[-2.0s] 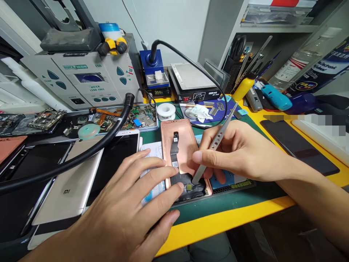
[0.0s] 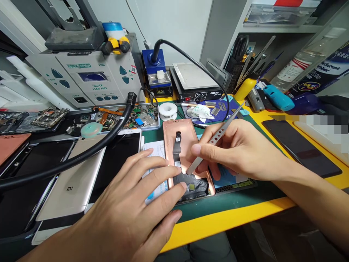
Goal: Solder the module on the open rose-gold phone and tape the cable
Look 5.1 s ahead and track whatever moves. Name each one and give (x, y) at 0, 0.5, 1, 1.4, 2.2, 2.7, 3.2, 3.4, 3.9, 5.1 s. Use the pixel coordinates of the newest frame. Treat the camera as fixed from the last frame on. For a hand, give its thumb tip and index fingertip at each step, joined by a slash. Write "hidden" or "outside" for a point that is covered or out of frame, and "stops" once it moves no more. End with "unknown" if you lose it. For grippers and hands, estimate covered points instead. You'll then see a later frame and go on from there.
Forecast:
left hand: (169, 202)/(185, 191) (177, 223)/(188, 201) (170, 203)/(184, 191) (170, 203)/(185, 191) (171, 201)/(184, 190) (170, 202)/(185, 191) (170, 203)/(184, 191) (170, 208)/(185, 193) (170, 206)/(185, 194) (170, 202)/(185, 190)
right hand: (183, 155)/(196, 166) (184, 159)/(200, 166) (185, 159)/(199, 167) (184, 159)/(200, 167) (183, 160)/(200, 168) (185, 160)/(201, 168) (184, 159)/(202, 172) (184, 156)/(200, 173) (185, 157)/(199, 173) (185, 159)/(197, 172)

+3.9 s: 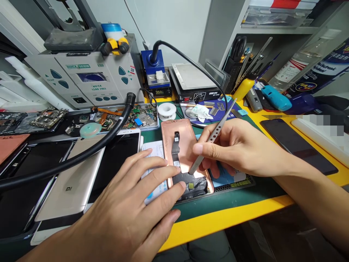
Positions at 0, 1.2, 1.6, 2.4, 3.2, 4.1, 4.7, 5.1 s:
perforated metal tweezers: (214, 136) (214, 135) (214, 135) (214, 134) (213, 144) (214, 149) (213, 156) (214, 157)
left hand: (169, 206)/(184, 193) (169, 201)/(184, 190) (169, 202)/(183, 191) (168, 202)/(182, 189) (172, 203)/(182, 182) (173, 204)/(181, 186) (170, 209)/(183, 191) (177, 221)/(188, 198)
right hand: (183, 156)/(197, 172) (183, 158)/(196, 171) (184, 156)/(201, 172) (184, 155)/(202, 169) (184, 170)/(201, 179) (183, 178)/(192, 184) (181, 196)/(185, 187) (184, 195)/(185, 191)

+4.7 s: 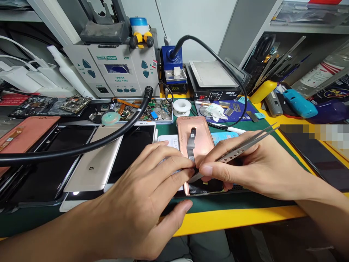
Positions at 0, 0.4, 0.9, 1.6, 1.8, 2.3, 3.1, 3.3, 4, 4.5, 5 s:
perforated metal tweezers: (233, 153) (233, 155) (233, 158) (238, 140) (236, 144) (236, 147) (236, 147) (237, 147) stops
left hand: (182, 199)/(197, 184) (188, 211)/(201, 192) (185, 193)/(198, 180) (179, 193)/(196, 186) stops
right hand: (198, 187)/(201, 180) (200, 187)/(201, 183) (199, 187)/(200, 187) (204, 165)/(215, 174) (203, 166)/(217, 178) (205, 173)/(223, 185) (203, 169)/(223, 183) (206, 167)/(223, 182) (208, 166)/(228, 177) (209, 171)/(219, 178) (207, 168)/(216, 175)

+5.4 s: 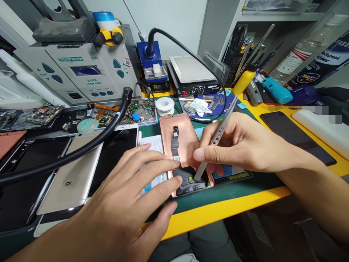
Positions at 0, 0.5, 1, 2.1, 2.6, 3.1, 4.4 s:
perforated metal tweezers: (216, 138) (217, 135) (217, 136) (222, 130) (221, 133) (219, 135) (222, 136)
right hand: (187, 166)/(201, 171) (188, 163)/(199, 168) (189, 167)/(200, 173) (193, 157)/(215, 164) (195, 157)/(214, 165) (196, 161)/(209, 167) (196, 167)/(217, 172)

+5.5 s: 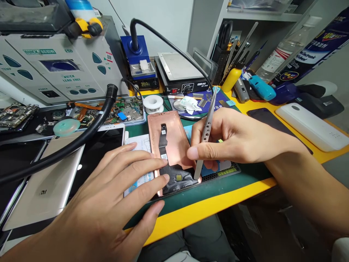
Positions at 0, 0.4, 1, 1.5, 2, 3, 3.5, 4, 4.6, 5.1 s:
perforated metal tweezers: (206, 133) (205, 130) (205, 130) (206, 136) (205, 136) (207, 136) (210, 117) (240, 123) (239, 150) (237, 153)
left hand: (150, 195)/(167, 184) (151, 194)/(167, 183) (150, 193)/(168, 182) (151, 193)/(167, 184) (150, 195)/(167, 185) (151, 194)/(167, 184) (149, 194)/(166, 182) (149, 191)/(168, 177) (151, 193)/(168, 179) (164, 212)/(176, 189)
right hand: (182, 167)/(204, 172) (178, 160)/(202, 166) (179, 161)/(199, 171) (181, 165)/(207, 177) (181, 166)/(205, 179) (184, 164)/(205, 177) (182, 138)/(202, 148) (207, 140)/(216, 149) (205, 167)/(239, 194) (201, 170)/(238, 198)

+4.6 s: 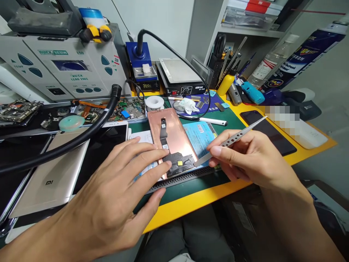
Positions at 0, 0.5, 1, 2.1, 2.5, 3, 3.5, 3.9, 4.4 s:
perforated metal tweezers: (232, 140) (230, 143) (226, 144) (221, 140) (220, 139) (217, 135) (217, 134) (213, 135) (203, 121)
left hand: (153, 184)/(170, 169) (166, 201)/(177, 178) (156, 184)/(169, 169) stops
right hand: (203, 156)/(232, 179) (200, 157)/(231, 182) (198, 160)/(225, 181) (195, 160)/(221, 178) (191, 164)/(214, 175) (191, 164)/(206, 165) (188, 158)/(200, 163) (186, 152)/(200, 165) (185, 142)/(193, 153)

